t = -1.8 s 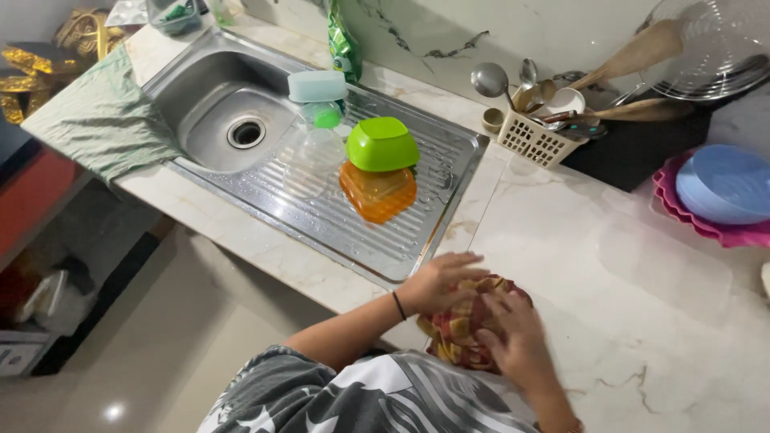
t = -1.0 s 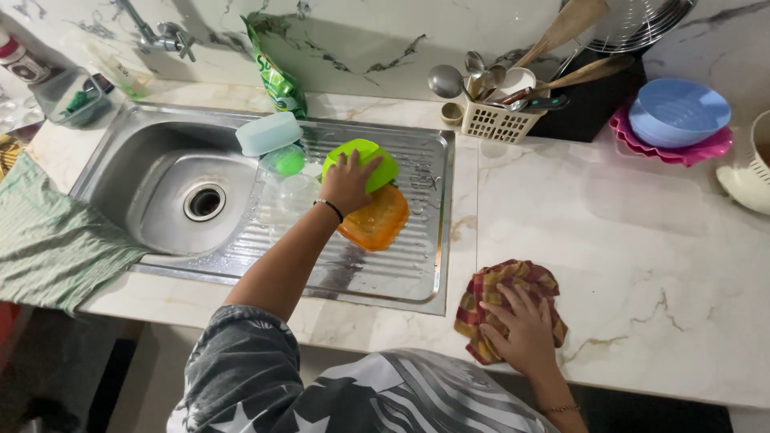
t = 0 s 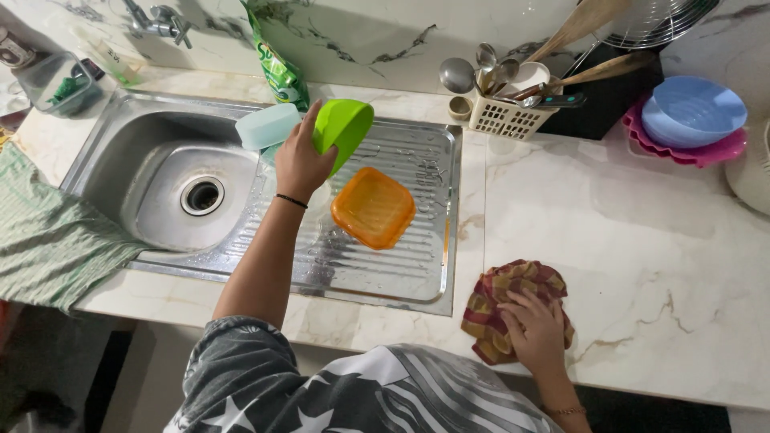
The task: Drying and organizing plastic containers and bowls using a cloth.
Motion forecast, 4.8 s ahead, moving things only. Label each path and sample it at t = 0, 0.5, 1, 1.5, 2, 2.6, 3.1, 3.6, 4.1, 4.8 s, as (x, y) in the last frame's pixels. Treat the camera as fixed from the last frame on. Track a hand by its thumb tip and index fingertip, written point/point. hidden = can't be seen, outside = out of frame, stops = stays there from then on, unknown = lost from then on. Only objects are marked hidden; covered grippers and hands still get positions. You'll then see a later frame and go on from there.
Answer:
lime green plastic bowl: (342, 132) (358, 177) (454, 257) (550, 288) (563, 283) (567, 273) (567, 279) (568, 277) (553, 277) (558, 287)
red and yellow checked cloth: (515, 308) (542, 291) (508, 307) (587, 313) (556, 304) (554, 298) (557, 307) stops
left hand: (334, 149)/(318, 99) (330, 187)/(318, 142) (419, 256)/(416, 216) (527, 285)/(520, 242) (550, 279)/(532, 244) (555, 282)/(540, 247) (551, 280)/(537, 246) (549, 280)/(538, 247) (545, 276)/(521, 240) (549, 264)/(539, 240)
right hand: (504, 313)/(504, 308) (638, 289)/(632, 283) (530, 303)/(535, 279) (630, 303)/(626, 291) (521, 308)/(526, 271) (494, 291)/(501, 250) (518, 308)/(512, 278) (519, 317)/(507, 298) (523, 325)/(517, 308) (514, 337)/(508, 311)

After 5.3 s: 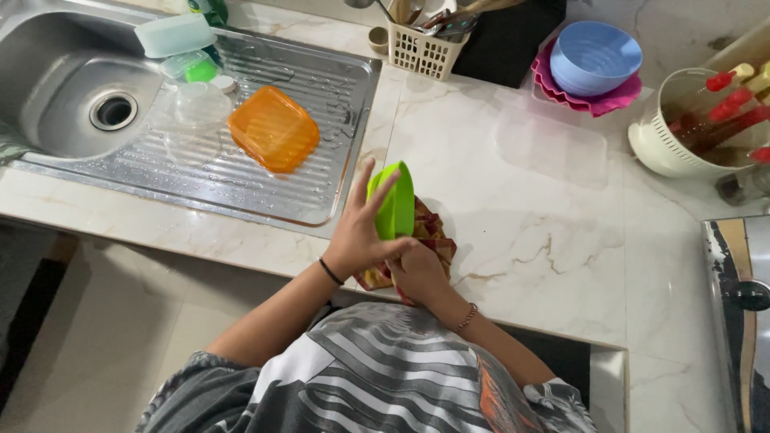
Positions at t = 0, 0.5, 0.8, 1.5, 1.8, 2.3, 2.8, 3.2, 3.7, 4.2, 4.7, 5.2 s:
lime green plastic bowl: (393, 207) (395, 213) (391, 212) (394, 211) (389, 214) (394, 212) (398, 208) (398, 212) (407, 204) (410, 204) (403, 193) (403, 206)
red and yellow checked cloth: (425, 243) (426, 244) (418, 248) (416, 249) (413, 248) (412, 247) (415, 245) (410, 251) (392, 255) (392, 251) (394, 245) (390, 253)
left hand: (415, 237)/(389, 166) (389, 228)/(397, 183) (371, 222)/(385, 175) (382, 207)/(386, 179) (380, 208)/(384, 181) (375, 204)/(381, 180) (382, 209)/(387, 183) (382, 208)/(386, 182) (383, 206)/(390, 180) (391, 210)/(395, 181) (389, 209)/(394, 181) (384, 212)/(394, 184)
right hand: (386, 256)/(392, 249) (381, 279)/(377, 241) (402, 269)/(386, 244) (369, 245)/(366, 221) (377, 218)/(382, 197) (368, 282)/(366, 243) (368, 263)/(362, 220) (392, 287)/(372, 246) (451, 236)/(378, 210) (442, 239)/(385, 205) (426, 213)/(410, 189) (374, 275)/(381, 263)

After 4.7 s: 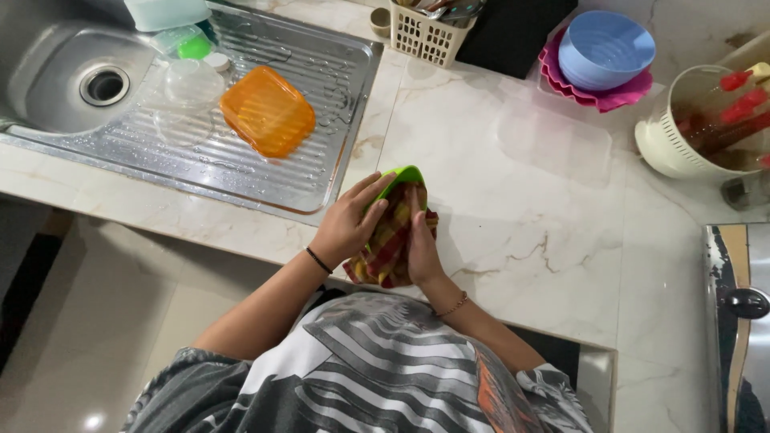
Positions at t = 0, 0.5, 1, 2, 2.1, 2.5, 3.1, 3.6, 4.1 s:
lime green plastic bowl: (399, 188) (399, 201) (388, 202) (371, 225) (372, 228) (410, 212) (382, 232) (370, 241) (383, 238)
red and yellow checked cloth: (389, 241) (384, 248) (390, 247) (422, 268) (410, 267) (350, 238) (381, 276) (372, 265) (383, 273)
left hand: (385, 204)/(391, 175) (379, 206)/(391, 178) (365, 210)/(375, 179) (344, 188)/(335, 207) (345, 192)/(335, 213) (347, 213)/(365, 222) (349, 221)/(343, 242) (352, 228)/(344, 246) (339, 222)/(339, 241)
right hand: (423, 210)/(408, 183) (367, 269)/(375, 256) (358, 259)/(374, 222) (502, 258)/(504, 240) (480, 263)/(481, 243) (311, 241)/(331, 206) (427, 208)/(422, 199) (378, 207)/(384, 198) (435, 209)/(427, 217)

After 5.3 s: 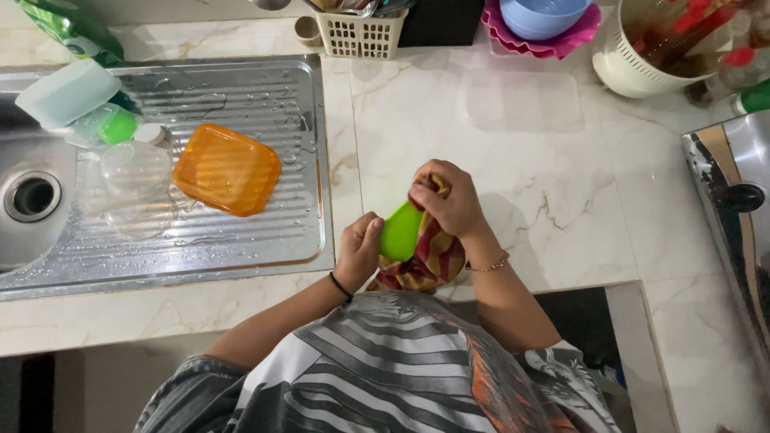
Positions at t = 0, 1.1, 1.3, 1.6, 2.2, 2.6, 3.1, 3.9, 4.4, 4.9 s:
lime green plastic bowl: (403, 230) (399, 224) (406, 227) (400, 243) (399, 219) (388, 208) (386, 205) (406, 216) (387, 218) (357, 184)
red and yellow checked cloth: (430, 250) (429, 259) (437, 257) (424, 262) (439, 255) (421, 258) (425, 256) (422, 264) (423, 255) (449, 204)
left hand: (380, 219)/(380, 237) (353, 223)/(354, 243) (354, 225)/(364, 238) (405, 237)/(399, 234) (379, 223)/(371, 235) (362, 208)/(361, 224) (366, 201)/(366, 219) (382, 219)/(376, 233) (382, 215)/(378, 227) (310, 190)/(319, 206)
right hand: (413, 188)/(419, 190) (438, 177)/(431, 186) (441, 179)/(440, 187) (392, 218)/(414, 210) (430, 170)/(423, 179) (440, 175)/(434, 161) (401, 217)/(415, 176) (452, 198)/(442, 182) (393, 204)/(394, 177) (533, 141)/(490, 136)

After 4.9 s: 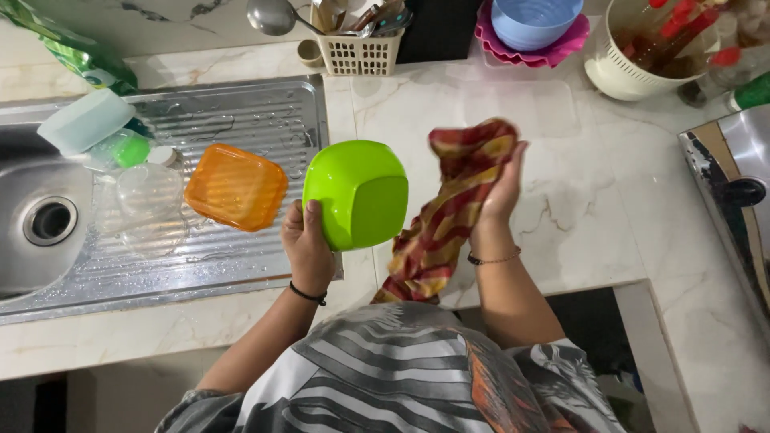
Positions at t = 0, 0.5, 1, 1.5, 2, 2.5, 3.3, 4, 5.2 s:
lime green plastic bowl: (356, 195) (397, 217) (419, 226) (418, 222) (425, 191) (449, 237) (434, 209) (414, 233) (423, 236)
red and yellow checked cloth: (448, 212) (419, 252) (424, 274) (433, 270) (465, 234) (473, 239) (459, 259) (446, 231) (453, 226)
left hand: (311, 203)/(320, 218) (384, 211)/(384, 230) (394, 224)/(391, 238) (399, 225)/(395, 237) (385, 203)/(400, 198) (419, 207)/(438, 207) (388, 208)/(357, 192) (410, 217)/(392, 185) (416, 226)/(400, 195)
right hand: (527, 147)/(485, 144) (411, 246)/(406, 214) (455, 192)/(442, 183) (443, 185)/(430, 175) (458, 237)/(476, 197) (450, 216)/(428, 194) (471, 229)/(474, 217) (437, 240)/(426, 204) (410, 233)/(398, 218)

